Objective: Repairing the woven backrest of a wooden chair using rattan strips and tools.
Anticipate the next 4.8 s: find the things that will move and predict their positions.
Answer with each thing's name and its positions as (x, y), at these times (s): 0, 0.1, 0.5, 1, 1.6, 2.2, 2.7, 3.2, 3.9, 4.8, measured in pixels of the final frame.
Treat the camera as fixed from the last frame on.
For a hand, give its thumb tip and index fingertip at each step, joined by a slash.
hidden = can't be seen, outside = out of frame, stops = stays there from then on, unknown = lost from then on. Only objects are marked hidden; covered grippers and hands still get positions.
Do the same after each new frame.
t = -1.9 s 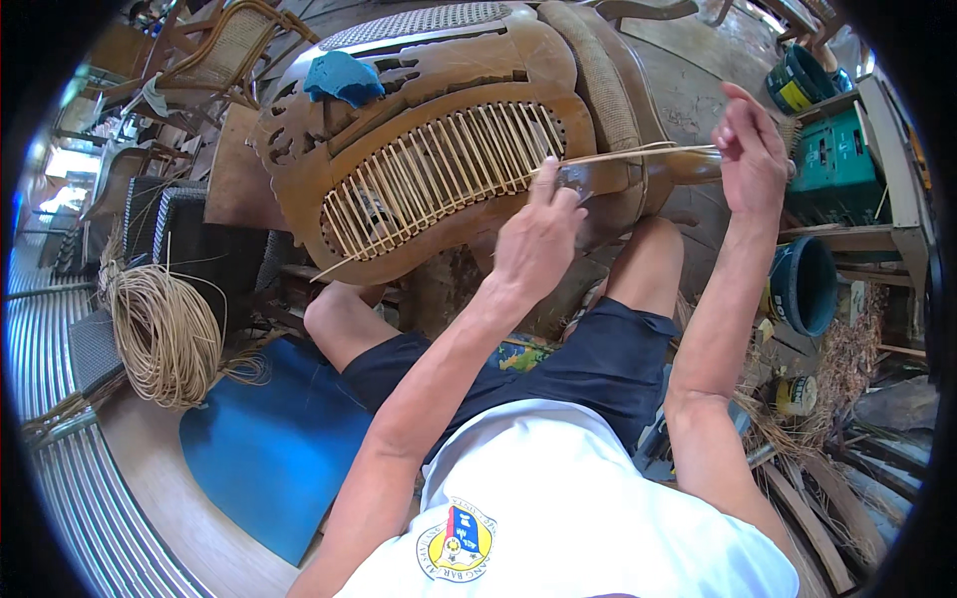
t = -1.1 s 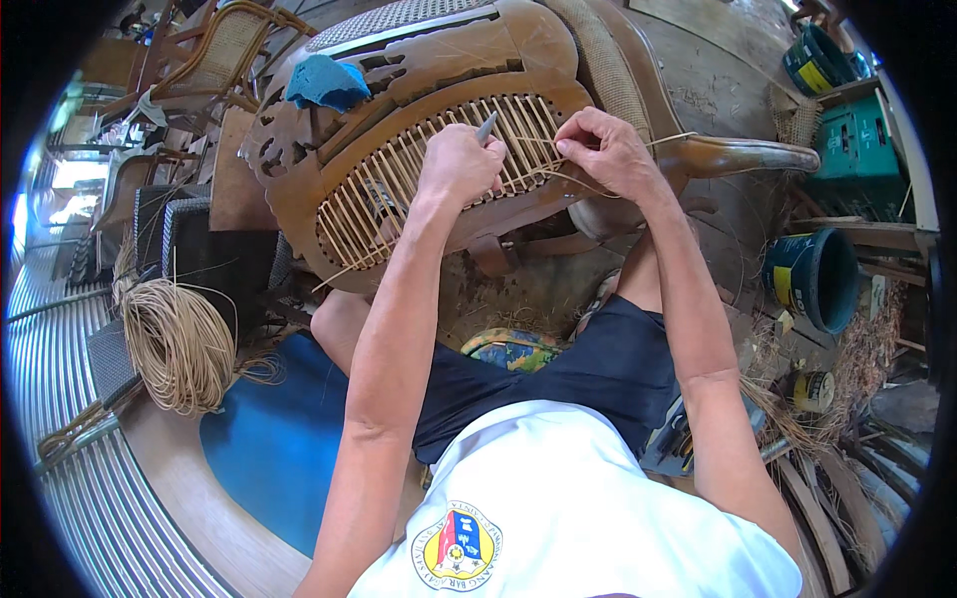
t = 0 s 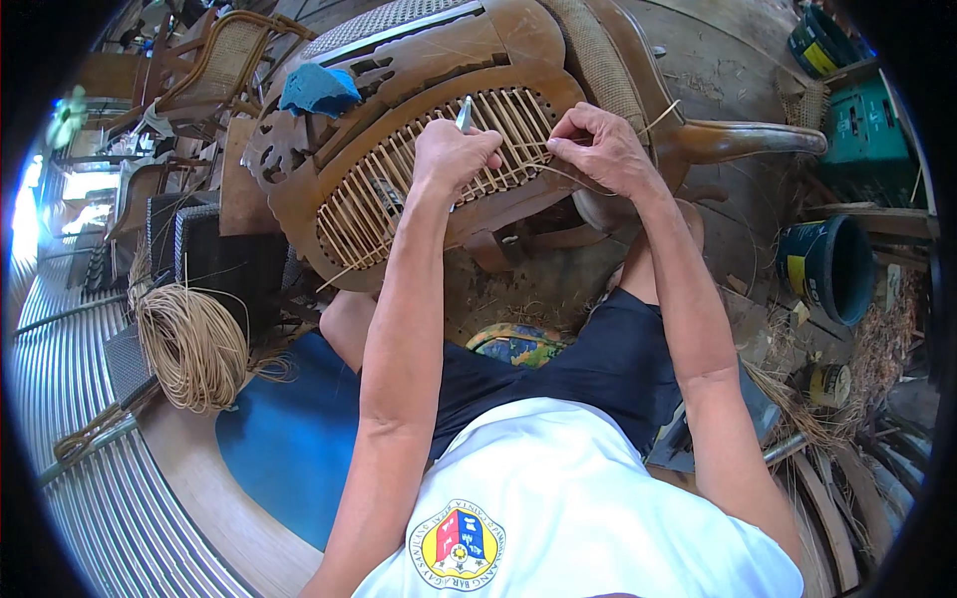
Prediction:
thin rattan strip: (568, 175) (566, 176) (564, 177) (563, 178) (569, 176) (555, 225) (551, 230) (551, 229) (546, 228) (589, 198)
small metal weaving tool: (464, 114) (461, 114) (461, 115) (473, 116) (465, 118) (456, 120) (461, 118) (453, 119) (485, 144) (507, 167)
left hand: (491, 145)/(488, 158) (490, 144)/(487, 160) (490, 144)/(487, 153) (491, 143)/(473, 150) (490, 140)/(459, 138) (499, 144)/(454, 153) (500, 141)/(459, 149) (476, 137)/(448, 140) (474, 152)/(463, 160) (500, 171)/(488, 173)
right hand: (554, 145)/(558, 140) (552, 146)/(556, 141) (553, 145)/(555, 141) (552, 146)/(557, 141) (551, 145)/(555, 140) (534, 138)/(534, 145) (517, 140)/(519, 145) (522, 125)/(523, 132) (524, 122)/(525, 130) (594, 131)/(597, 127)

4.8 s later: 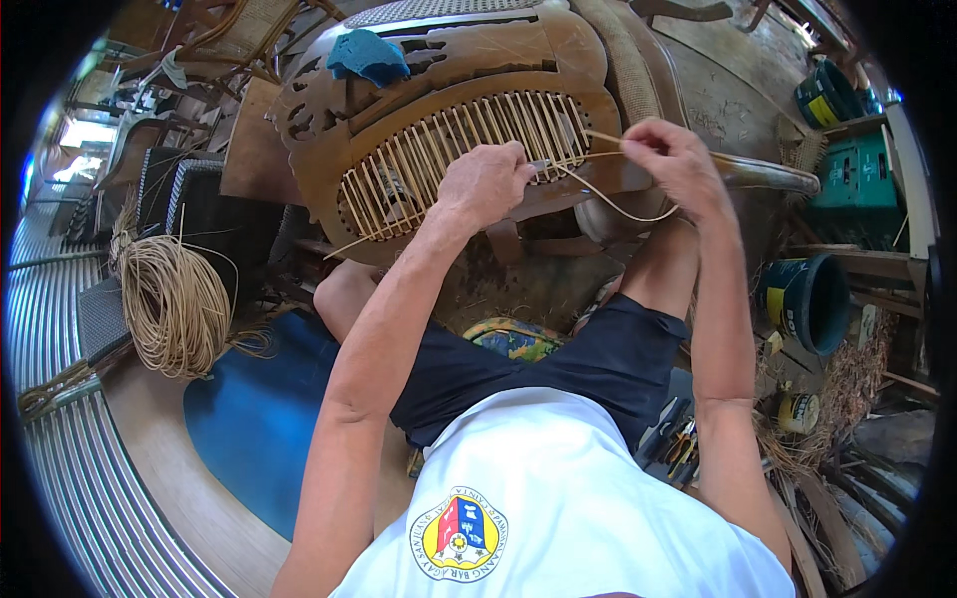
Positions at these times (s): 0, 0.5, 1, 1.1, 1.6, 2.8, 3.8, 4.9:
thin rattan strip: (610, 205) (584, 189) (584, 190) (581, 188) (512, 173) (417, 220) (426, 236) (429, 229)
small metal weaving tool: (537, 166) (535, 164) (537, 164) (537, 163) hidden (524, 147) (552, 134) (547, 144)
left hand: (532, 167)/(516, 168) (532, 169)/(516, 168) (536, 168)/(519, 168) (535, 168)/(518, 169) (473, 186)/(446, 203) (526, 170)/(503, 166) (549, 168)/(528, 155) (559, 183)/(543, 147)
right hand: (625, 146)/(626, 144) (587, 160)/(590, 156) (586, 160)/(588, 157) (579, 160)/(583, 157) (565, 152)/(587, 152) (561, 182)/(553, 157) (590, 161)/(595, 143) (608, 167)/(615, 157)

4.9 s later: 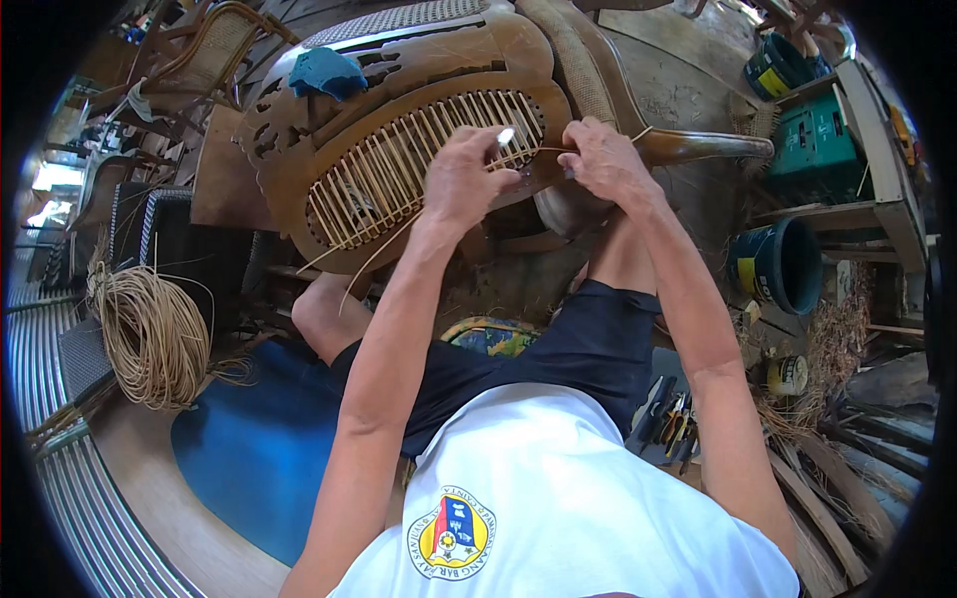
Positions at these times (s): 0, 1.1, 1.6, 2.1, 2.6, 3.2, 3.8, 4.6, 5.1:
thin rattan strip: (396, 235) (427, 205) (540, 132) (591, 152) (555, 183) (524, 184) (499, 147) (494, 148) (477, 150)
small metal weaving tool: (502, 139) (353, 246) (388, 199) (422, 159) (454, 126) (449, 134) (459, 145) hidden hidden
left hand: (518, 175)/(499, 143) (373, 252)/(357, 253) (345, 234)/(341, 237) (467, 151)/(459, 162) (470, 148)/(464, 162) (477, 151)/(465, 150) (477, 151)/(468, 146) (477, 152)/(466, 145) (460, 148)/(454, 152)
right hand: (564, 155)/(570, 145) (486, 161)/(480, 148) (634, 100)/(604, 103) (726, 119)/(715, 100) (575, 135)/(571, 134) (520, 145)/(522, 147) (523, 146)/(531, 149) (514, 146)/(522, 151) (504, 148)/(510, 150)

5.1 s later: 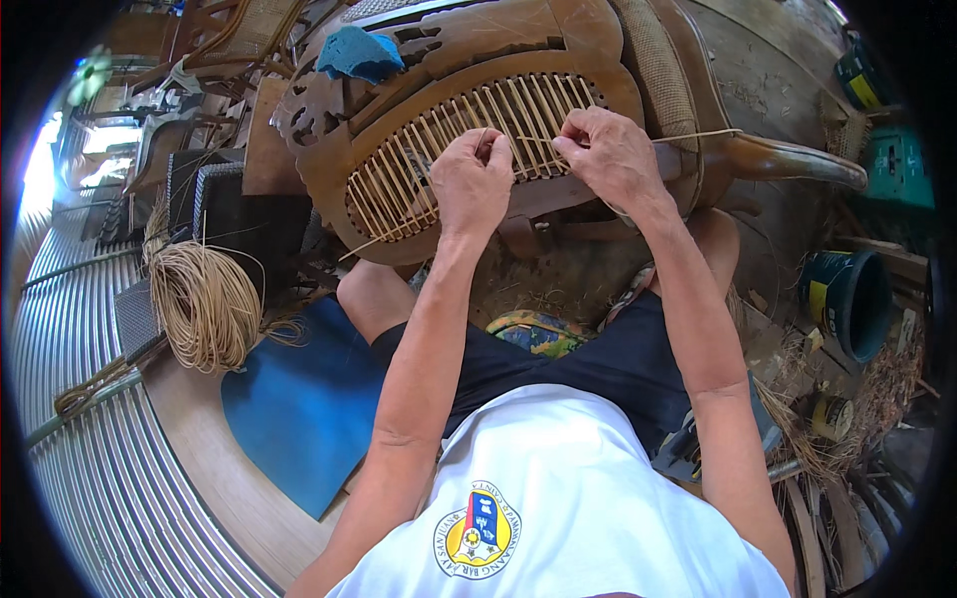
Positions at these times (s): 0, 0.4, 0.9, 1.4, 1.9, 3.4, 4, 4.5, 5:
thin rattan strip: (532, 141) (542, 142) (543, 144) (544, 144) (574, 169) (455, 201) (516, 168) (505, 173) (486, 186)
left hand: (512, 139)/(507, 141) (523, 150)/(515, 155) (524, 155)/(513, 151) (526, 154)/(517, 139) (508, 166)/(500, 163) (380, 258)/(373, 253) (511, 179)/(494, 177) (508, 177)/(493, 182) (367, 188)/(347, 183)
right hand: (563, 140)/(570, 141) (564, 144)/(572, 140) (571, 145)/(574, 142) (572, 146)/(575, 144) (563, 133)/(578, 135) (573, 148)/(573, 142) (551, 190)/(543, 154) (556, 190)/(548, 159) (658, 173)/(672, 124)

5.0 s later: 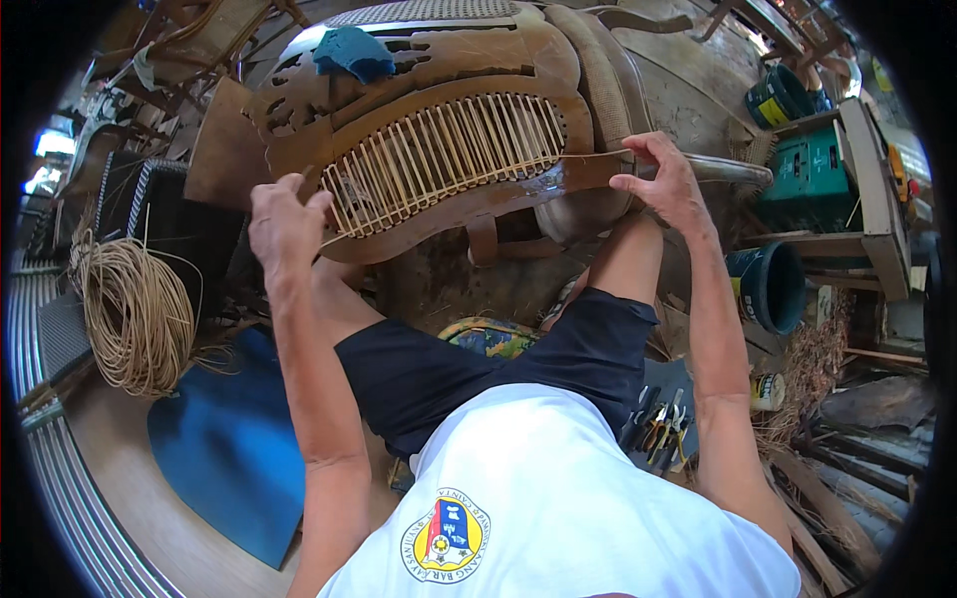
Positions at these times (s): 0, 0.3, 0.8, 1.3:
thin rattan strip: (449, 191) (423, 200) (418, 204) (415, 209)
left hand: (335, 186)/(313, 180) (517, 177)/(514, 154) (512, 176)/(515, 159) (502, 174)/(511, 165)
right hand: (603, 179)/(613, 141) (537, 190)/(535, 152) (536, 186)/(536, 160) (537, 189)/(530, 159)

